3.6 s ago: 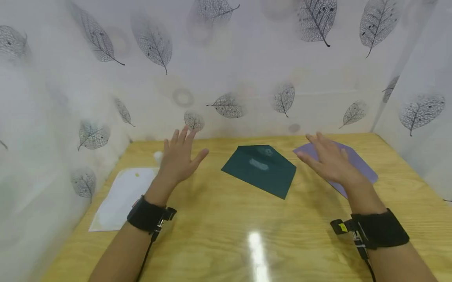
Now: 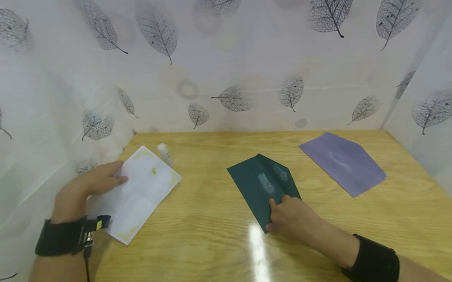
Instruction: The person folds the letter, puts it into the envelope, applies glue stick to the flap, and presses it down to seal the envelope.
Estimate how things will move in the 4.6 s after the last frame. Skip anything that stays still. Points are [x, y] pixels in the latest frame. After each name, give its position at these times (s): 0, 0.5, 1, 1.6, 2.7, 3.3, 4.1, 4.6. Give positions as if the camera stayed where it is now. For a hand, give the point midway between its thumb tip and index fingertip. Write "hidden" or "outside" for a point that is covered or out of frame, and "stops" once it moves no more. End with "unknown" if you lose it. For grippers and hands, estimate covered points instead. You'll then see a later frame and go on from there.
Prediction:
dark green envelope: [263, 187] [268, 195] [266, 199] [277, 219] stops
white letter sheet with gold corners: [137, 193] [149, 168] [209, 152] [251, 154] [268, 158] [271, 158] [272, 160] [271, 164]
left hand: [123, 171] [135, 151] [185, 131] [227, 136] [236, 150] [238, 154] stops
right hand: [269, 216] [268, 238] [264, 219] [276, 159] [283, 157] [287, 154] [287, 156] [286, 158]

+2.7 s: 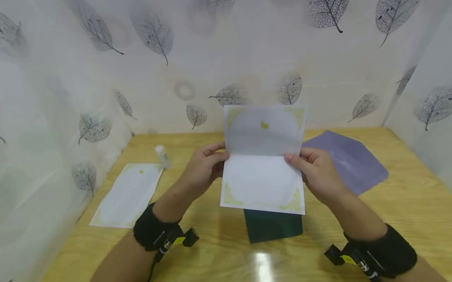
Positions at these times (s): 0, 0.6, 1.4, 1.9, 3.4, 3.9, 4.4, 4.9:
white letter sheet with gold corners: [263, 157] [266, 156] [266, 159] [265, 163] [272, 179] [269, 179] [270, 182] [271, 203]
left hand: [233, 150] [235, 154] [234, 152] [235, 156] [240, 165] [243, 166] [243, 167] [249, 178]
right hand: [281, 156] [285, 153] [285, 155] [284, 157] [292, 157] [291, 157] [296, 149] [282, 157]

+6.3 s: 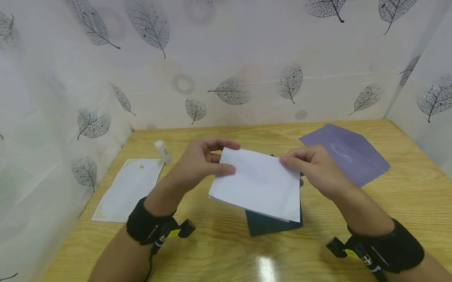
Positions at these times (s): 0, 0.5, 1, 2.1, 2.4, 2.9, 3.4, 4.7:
white letter sheet with gold corners: [257, 183] [258, 172] [264, 156] [259, 143] [256, 138] [257, 136] [263, 141] [279, 158]
left hand: [237, 160] [232, 149] [235, 151] [235, 152] [233, 149] [233, 148] [234, 151] [229, 144]
right hand: [280, 164] [289, 154] [300, 144] [292, 154] [288, 163] [292, 161] [291, 153] [295, 145]

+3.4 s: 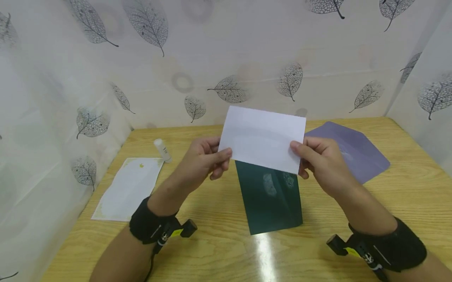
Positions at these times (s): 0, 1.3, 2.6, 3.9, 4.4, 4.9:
dark green envelope: [270, 195] [270, 195] [271, 203] [266, 201] [266, 202] [266, 205]
white letter sheet with gold corners: [263, 139] [279, 156] [283, 148] [280, 150] stops
left hand: [233, 150] [228, 143] [247, 181] [231, 196] [238, 196] [245, 195]
right hand: [291, 152] [295, 144] [299, 132] [291, 139] stops

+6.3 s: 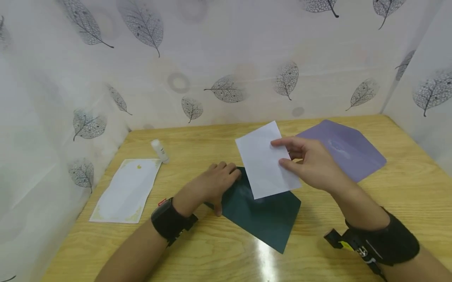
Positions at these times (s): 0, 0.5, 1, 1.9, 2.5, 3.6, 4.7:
dark green envelope: [259, 206] [262, 205] [267, 201] [267, 197] [267, 197] [267, 190] [267, 194]
white letter sheet with gold corners: [267, 160] [270, 157] [270, 160] [268, 168] [258, 176] [263, 175] [271, 182]
left hand: [230, 198] [234, 196] [239, 189] [240, 184] stops
right hand: [276, 154] [280, 153] [279, 156] [277, 166] [267, 184] [273, 180] [277, 171]

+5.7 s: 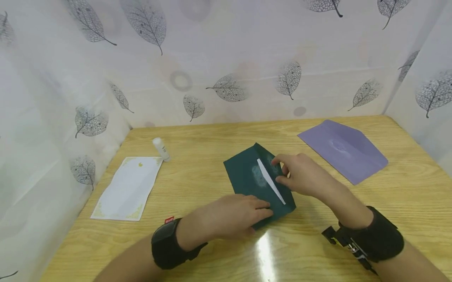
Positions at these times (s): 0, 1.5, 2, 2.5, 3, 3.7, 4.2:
dark green envelope: [259, 183] [252, 191] [253, 191] [253, 192] [253, 192] [251, 197] [251, 197]
white letter sheet with gold corners: [270, 181] [264, 194] stops
white glue stick: [161, 149] [161, 149] [161, 149] [172, 151] [206, 155] [262, 172] [258, 177]
left hand: [263, 224] [182, 130] [166, 138] [169, 139] [205, 149] [256, 171] [256, 180]
right hand: [274, 175] [273, 189] [274, 188] [275, 183] [272, 167] [258, 174] [255, 181]

